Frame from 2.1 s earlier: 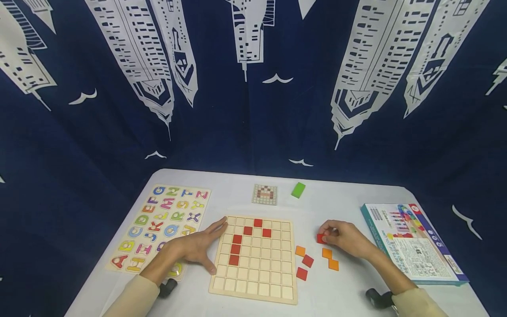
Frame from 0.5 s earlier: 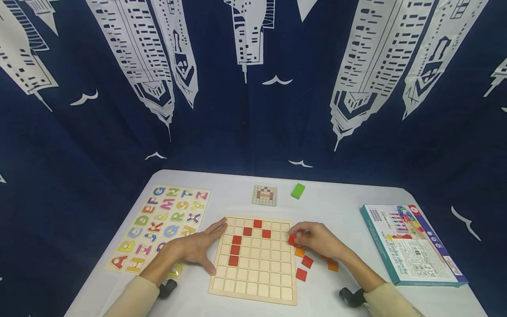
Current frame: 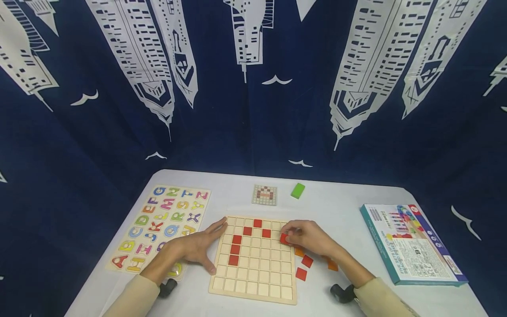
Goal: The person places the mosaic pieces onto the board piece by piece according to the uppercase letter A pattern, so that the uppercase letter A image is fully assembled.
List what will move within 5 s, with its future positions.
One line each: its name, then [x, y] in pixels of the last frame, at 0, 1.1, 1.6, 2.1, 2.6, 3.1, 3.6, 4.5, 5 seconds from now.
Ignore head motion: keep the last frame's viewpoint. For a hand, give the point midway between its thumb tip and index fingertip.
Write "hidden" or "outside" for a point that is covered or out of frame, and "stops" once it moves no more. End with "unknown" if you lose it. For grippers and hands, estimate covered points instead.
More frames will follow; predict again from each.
red square tile: [284, 239] [275, 244] stops
right hand: [289, 237] [280, 241] [279, 241] [281, 241] [281, 240] [281, 240] [281, 241] [284, 239] [300, 240]

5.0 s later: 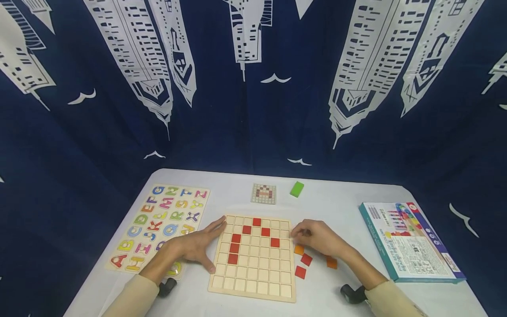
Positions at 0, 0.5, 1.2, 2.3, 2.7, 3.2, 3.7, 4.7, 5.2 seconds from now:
red square tile: [307, 260] [307, 260] [306, 259] [307, 259] [308, 260] [308, 260] [307, 260] [299, 255] [288, 251]
right hand: [299, 239] [311, 256] [311, 260] [311, 262] [311, 262] [310, 261] [309, 259] [302, 253] [291, 248]

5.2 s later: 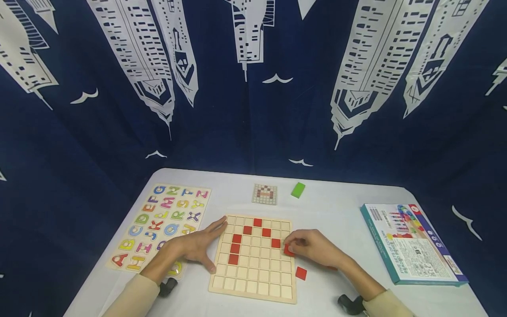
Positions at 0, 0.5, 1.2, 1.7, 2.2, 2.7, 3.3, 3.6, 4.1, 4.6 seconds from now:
red square tile: [289, 252] [276, 252] stops
right hand: [292, 248] [281, 248] [279, 251] [279, 250] [279, 250] [279, 251] [282, 249] [290, 251] [304, 265] [306, 273]

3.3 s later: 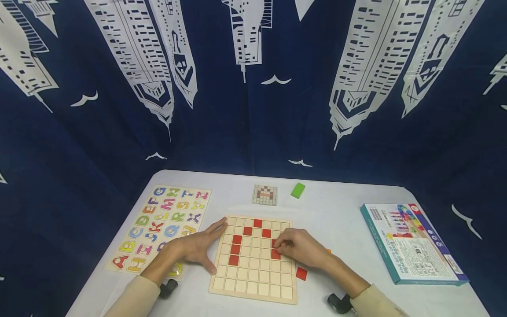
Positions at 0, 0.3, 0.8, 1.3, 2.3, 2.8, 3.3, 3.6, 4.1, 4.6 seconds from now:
red square tile: [302, 274] [302, 274] [302, 274] [301, 274] [304, 274] [302, 272] [295, 268] [284, 264] [276, 264] [275, 266]
right hand: [282, 249] [290, 252] [304, 265] [306, 273] [310, 275] [307, 273] [298, 266] [288, 262] [281, 262] [279, 263]

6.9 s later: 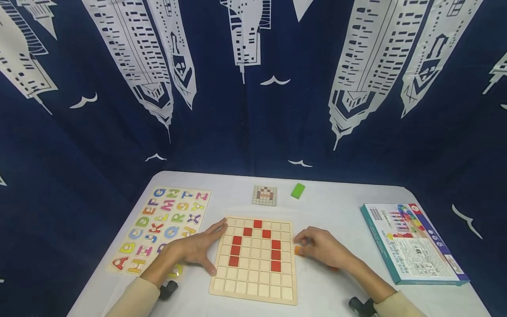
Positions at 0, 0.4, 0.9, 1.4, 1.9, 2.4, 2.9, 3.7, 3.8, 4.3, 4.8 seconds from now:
orange square tile: [299, 250] [299, 251] [299, 250] [296, 247] [276, 244] [249, 248] [244, 250] stops
right hand: [301, 247] [302, 251] [303, 250] [299, 245] [282, 241] [255, 244] [250, 246] [249, 248] [248, 248] [248, 249] [259, 243]

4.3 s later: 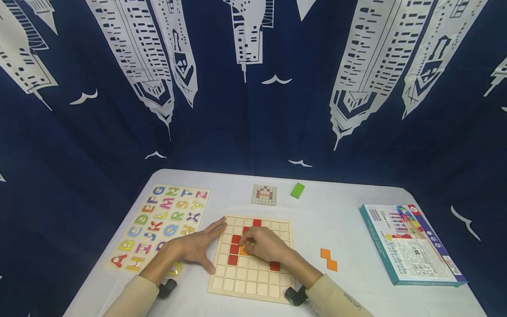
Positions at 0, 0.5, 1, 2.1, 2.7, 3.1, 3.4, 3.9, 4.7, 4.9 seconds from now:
orange square tile: [326, 254] [326, 254] [326, 254] [325, 252] [324, 253] [320, 249] [318, 248] [309, 246] [271, 246] [262, 248]
right hand: [247, 248] [259, 242] [295, 237] [328, 253] [328, 254] [325, 248] [322, 245] [313, 242] [275, 242] [268, 244]

